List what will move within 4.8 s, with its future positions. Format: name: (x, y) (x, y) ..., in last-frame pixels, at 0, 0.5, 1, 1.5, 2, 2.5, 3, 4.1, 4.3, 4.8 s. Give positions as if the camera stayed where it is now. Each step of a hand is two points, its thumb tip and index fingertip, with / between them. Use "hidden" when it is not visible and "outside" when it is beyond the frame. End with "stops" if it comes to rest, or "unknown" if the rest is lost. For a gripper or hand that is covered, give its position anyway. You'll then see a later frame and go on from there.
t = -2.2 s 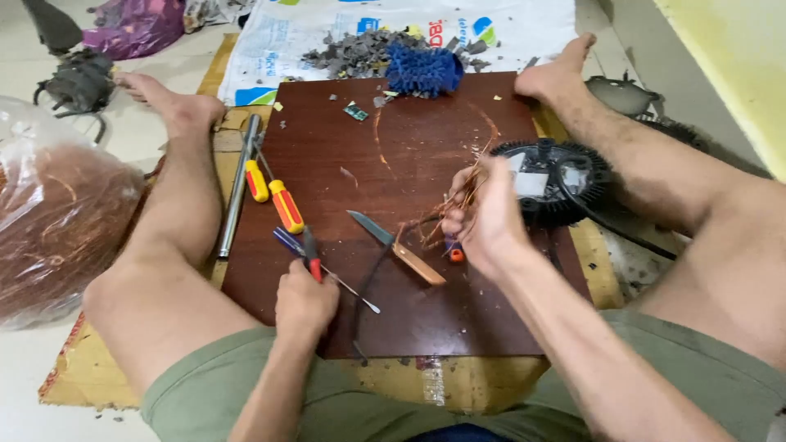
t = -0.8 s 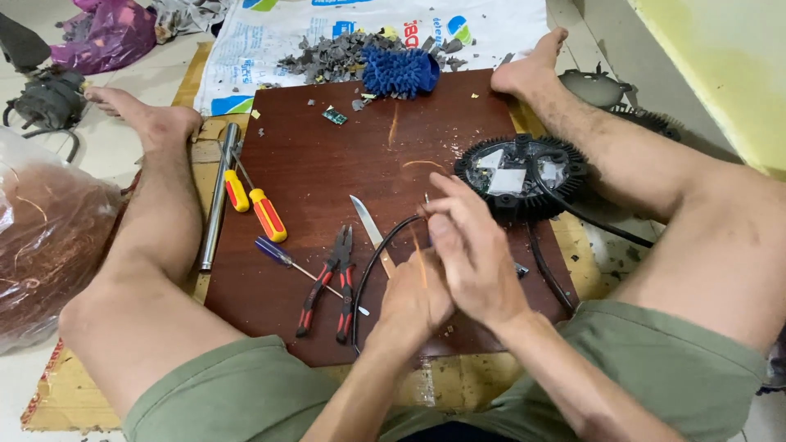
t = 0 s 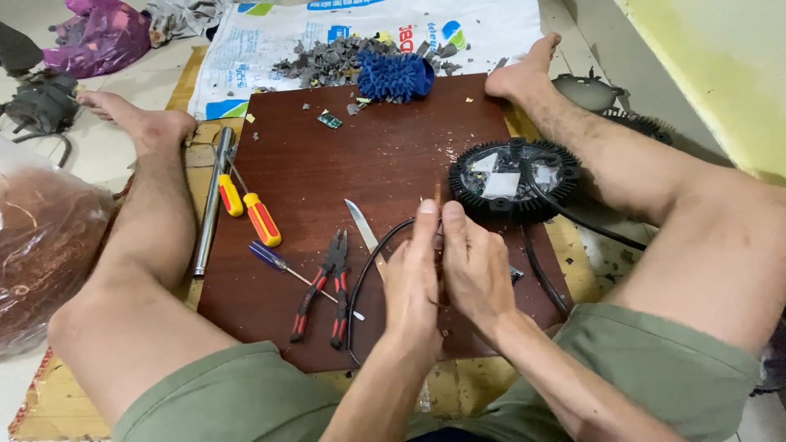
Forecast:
copper wire bundle: (438, 246) (444, 243) (419, 285) (418, 272) (452, 257) hidden hidden (92, 204) (87, 199) (75, 187)
left hand: (450, 201)/(461, 242) (405, 218)/(414, 226) (395, 245)/(402, 268) (400, 249)/(413, 248) (458, 246)/(449, 255) (416, 201)/(442, 221) (398, 243)/(415, 282) (109, 67)/(59, 85) (60, 220)/(72, 217) outside/(46, 147)
right hand: (448, 209)/(433, 247) (439, 258)/(439, 234) (499, 219)/(488, 232) (380, 271)/(387, 234) (444, 208)/(451, 227) (428, 223)/(439, 240) (393, 236)/(394, 244) (454, 245)/(445, 261) (454, 249)/(443, 264) (444, 252)/(438, 273)

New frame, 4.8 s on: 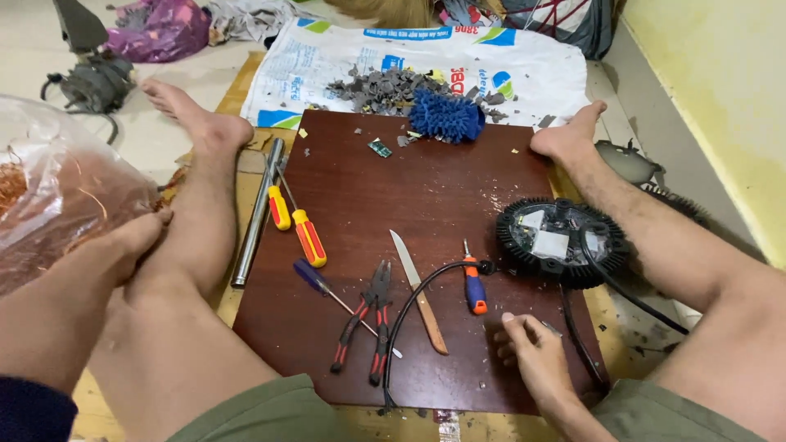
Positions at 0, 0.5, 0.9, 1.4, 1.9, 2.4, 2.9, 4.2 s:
copper wire bundle: (170, 188) (166, 176) (39, 182) hidden hidden hidden hidden hidden
small green circuit board: (379, 149) (379, 149) (379, 149) (379, 149) (288, 138) (403, 258) (399, 254) hidden
left hand: (152, 116)/(160, 152) (172, 184)/(169, 204) (56, 197)/(69, 225) (294, 245)/(294, 248) (347, 176)/(316, 151) (421, 295)/(416, 280) (407, 276)/(405, 266) (492, 317)/(482, 310)
right hand: (502, 315)/(492, 334) (494, 327)/(485, 343) (498, 324)/(490, 345) (493, 333)/(489, 357) (500, 344)/(500, 368) (489, 337)/(496, 362) (483, 347)/(481, 351) (486, 357)/(490, 341)

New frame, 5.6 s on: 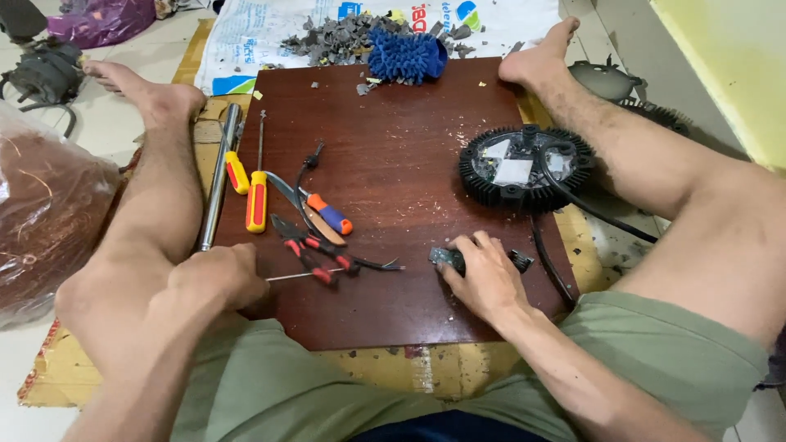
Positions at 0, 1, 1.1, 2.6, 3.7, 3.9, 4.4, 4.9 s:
blue-handled long screwdriver: (276, 279) (422, 283) (422, 281) (424, 275) (435, 276) (438, 280) (425, 292) (429, 283)
stubby orange and blue screwdriver: (327, 212) (345, 197) stops
small green circuit board: (445, 258) (448, 258) (447, 258) (449, 254) (452, 244) (454, 244) (456, 245) (447, 250)
left hand: (256, 279)/(243, 270) (402, 336)/(413, 289) (405, 338)/(415, 288) (408, 323)/(425, 282) (431, 299)/(436, 268) (433, 291)/(446, 268) (407, 322)/(421, 295) (409, 318)/(425, 287)
right hand: (447, 271)/(453, 254) (439, 260)/(446, 252) (438, 261)/(447, 251) (445, 259)/(449, 240) (448, 253)/(453, 256) (451, 251)/(456, 249) (451, 250)/(460, 232) (453, 260)/(449, 240)

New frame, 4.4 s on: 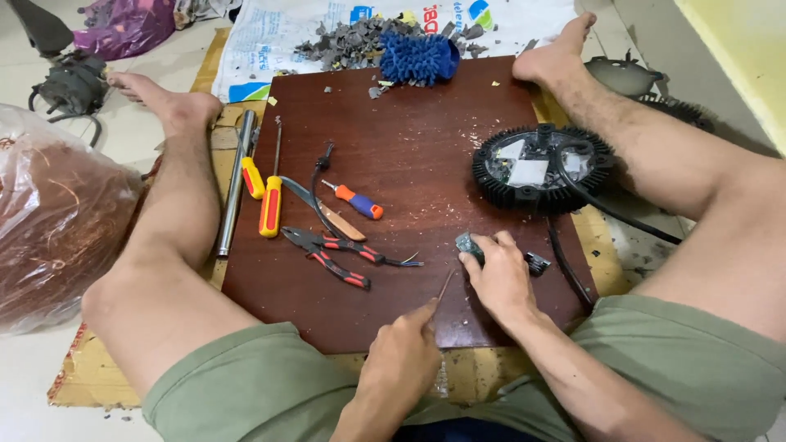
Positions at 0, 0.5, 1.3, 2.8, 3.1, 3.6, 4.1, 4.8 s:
blue-handled long screwdriver: (438, 297) (442, 288) (444, 274) (442, 279) (449, 271) (447, 272) (452, 288) (432, 297)
small green circuit board: (469, 248) (460, 254) (460, 249) (454, 255) (464, 247) (465, 246) (466, 245) (457, 264)
left hand: (421, 328)/(434, 300) (423, 324)/(438, 292) (429, 315)/(442, 278) (435, 330)/(443, 282) (441, 299)/(452, 275) (439, 294)/(450, 271) (451, 298)/(455, 268) (410, 346)/(431, 323)
right hand: (464, 253)/(473, 236) (466, 264)/(462, 243) (462, 260)/(465, 242) (457, 266)/(469, 258) (463, 257)/(475, 250) (462, 255)/(477, 251) (467, 257)/(478, 251) (454, 272)/(456, 247)

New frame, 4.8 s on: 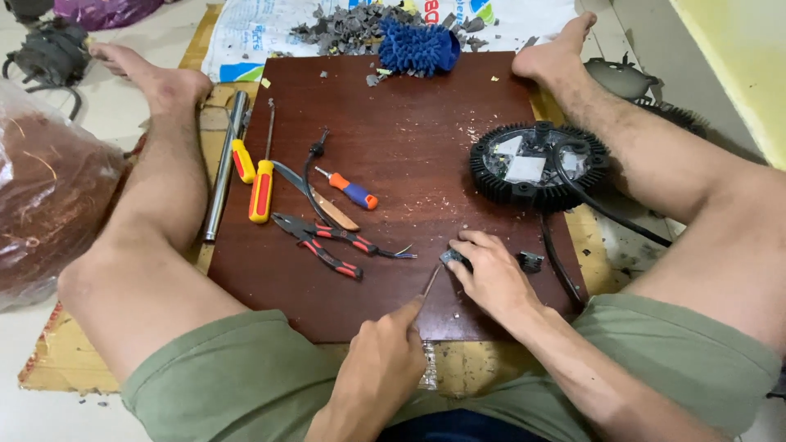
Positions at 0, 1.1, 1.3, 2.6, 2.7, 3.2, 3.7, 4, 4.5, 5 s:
wooden-handled knife: (314, 196) (314, 196) (314, 196) (314, 196) (314, 196) (314, 196) (314, 196) (292, 174) (314, 217) (427, 272)
blue-handled long screwdriver: (426, 290) (437, 268) (439, 266) (449, 257) (449, 257) (408, 257) (377, 284) stops
small green circuit board: (452, 258) (454, 252) (450, 253) (460, 243) (460, 243) (468, 246) (468, 255) (468, 263) (474, 254) (474, 265)
left hand: (404, 338)/(425, 316) (440, 287)/(440, 281) (435, 284)/(435, 285) (433, 288)/(447, 273) (432, 293)/(444, 273) (394, 291)/(408, 266) (330, 205)/(323, 204) (329, 198)/(311, 191) (317, 236)/(323, 223) (422, 272)/(419, 283)
right hand: (449, 266)/(452, 241) (447, 263)/(448, 257) (445, 267)/(450, 255) (455, 254)/(464, 243) (455, 254)/(464, 242) (467, 260)/(466, 241) (459, 259)/(465, 254) (463, 276)/(474, 262) (475, 248)/(473, 249) (462, 268)/(464, 257)

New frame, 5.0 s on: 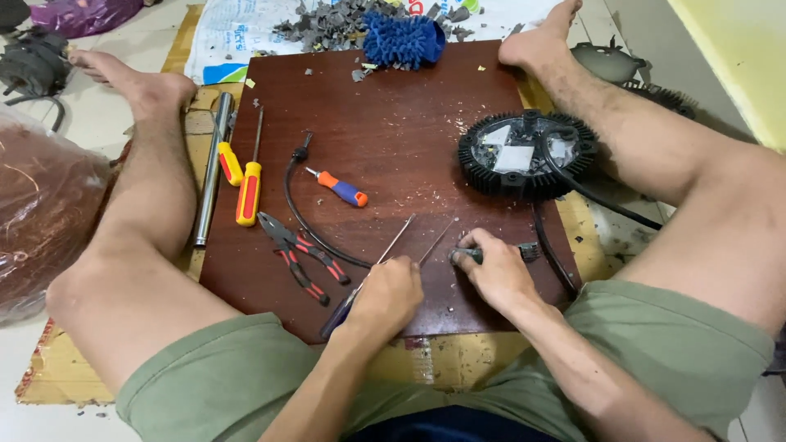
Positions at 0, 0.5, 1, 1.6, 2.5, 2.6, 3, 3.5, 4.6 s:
wooden-handled knife: (418, 264) (399, 274) (403, 277) (402, 280) (400, 270) (388, 269) (392, 275) (387, 267) (391, 275)
left hand: (414, 265)/(412, 276) (402, 269)/(402, 272) (421, 266)/(418, 263) (422, 264)/(421, 265) (430, 254)/(424, 262) (428, 256)/(420, 263) (430, 258)/(421, 268) (435, 250)/(421, 260) (433, 257)/(421, 266)

